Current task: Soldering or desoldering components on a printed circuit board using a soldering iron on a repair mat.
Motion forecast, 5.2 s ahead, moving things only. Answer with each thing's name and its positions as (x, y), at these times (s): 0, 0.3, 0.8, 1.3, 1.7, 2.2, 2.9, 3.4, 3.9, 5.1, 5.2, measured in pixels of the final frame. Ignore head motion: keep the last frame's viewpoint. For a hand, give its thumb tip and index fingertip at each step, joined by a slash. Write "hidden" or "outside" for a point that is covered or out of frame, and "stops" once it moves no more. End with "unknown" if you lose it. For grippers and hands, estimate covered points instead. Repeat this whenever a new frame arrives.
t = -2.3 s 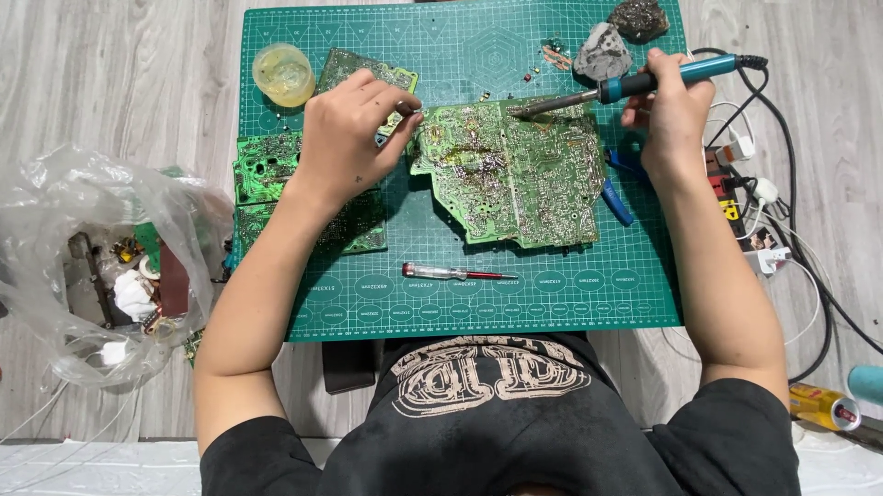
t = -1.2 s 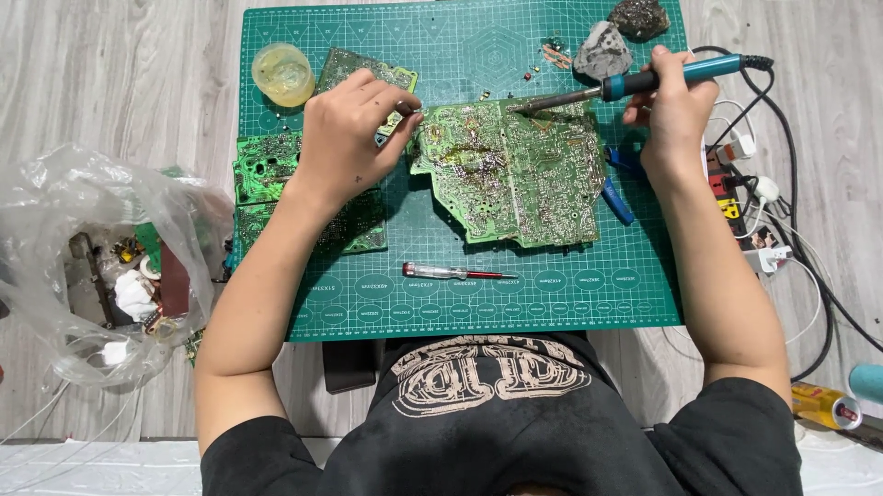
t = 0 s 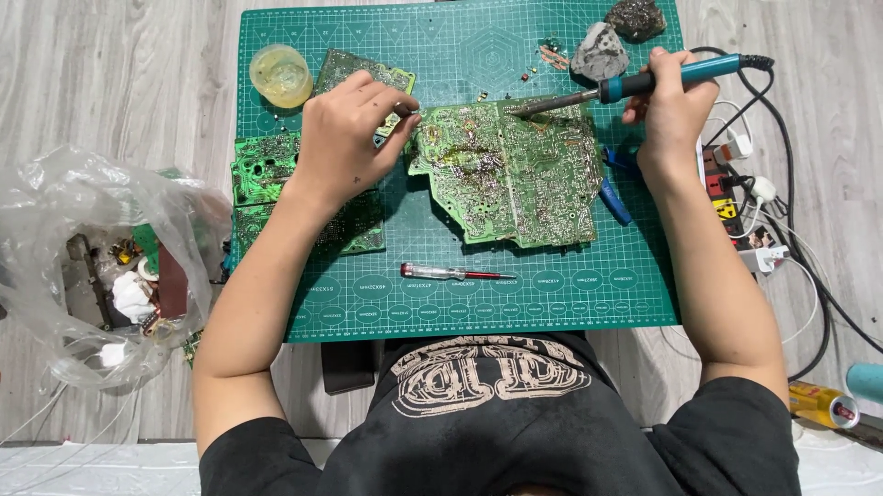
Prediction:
right hand: (660, 50)/(653, 74) (662, 50)/(657, 71) (665, 48)/(660, 69) (662, 52)/(658, 72) (664, 51)/(659, 73) (662, 51)/(656, 73) (662, 52)/(659, 73) (658, 53)/(655, 75) (657, 51)/(653, 75) (644, 60)/(651, 81) (645, 59)/(653, 79)

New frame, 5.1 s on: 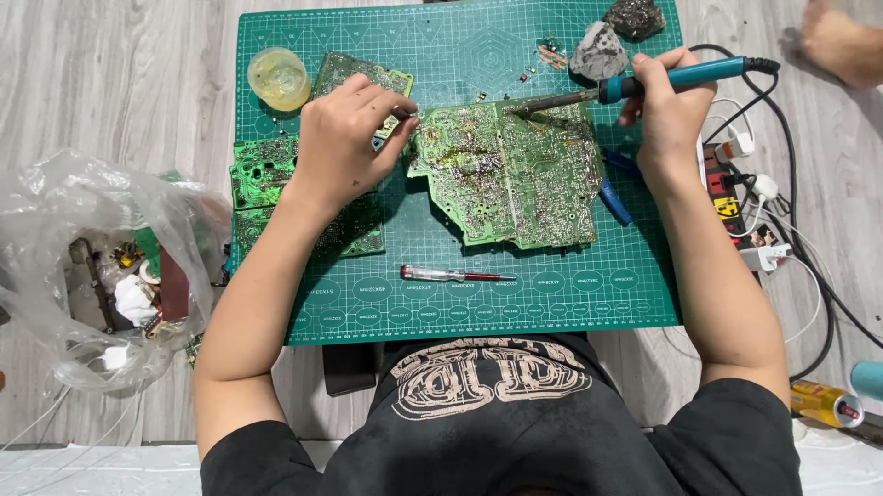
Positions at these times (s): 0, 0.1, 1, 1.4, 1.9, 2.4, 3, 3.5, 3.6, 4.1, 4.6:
right hand: (642, 58)/(649, 80) (643, 57)/(652, 77) (686, 46)/(662, 70) (686, 47)/(666, 66) (687, 47)/(664, 65) (679, 47)/(657, 73) (680, 46)/(657, 70) (682, 45)/(661, 71) (682, 47)/(661, 68) (670, 51)/(651, 72) (655, 54)/(643, 77)

